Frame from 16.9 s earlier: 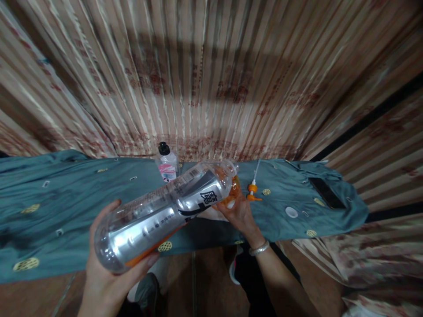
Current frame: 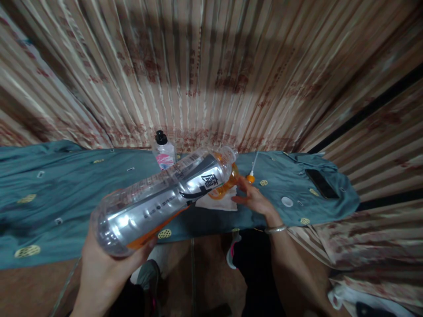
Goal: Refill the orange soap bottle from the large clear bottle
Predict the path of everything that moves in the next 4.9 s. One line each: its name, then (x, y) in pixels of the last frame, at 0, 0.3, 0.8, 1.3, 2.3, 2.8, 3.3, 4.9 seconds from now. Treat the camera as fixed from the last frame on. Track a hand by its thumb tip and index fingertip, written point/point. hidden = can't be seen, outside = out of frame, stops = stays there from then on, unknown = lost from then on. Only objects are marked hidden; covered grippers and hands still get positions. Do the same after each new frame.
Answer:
left hand: (149, 232)/(127, 203) (149, 233)/(127, 202) (147, 235)/(121, 206) stops
right hand: (227, 196)/(228, 179) (232, 183)/(233, 191) (239, 175)/(239, 169) (210, 195)/(220, 172) (208, 190)/(215, 181) (207, 194)/(215, 178) (219, 190)/(223, 168) (211, 191)/(221, 169)

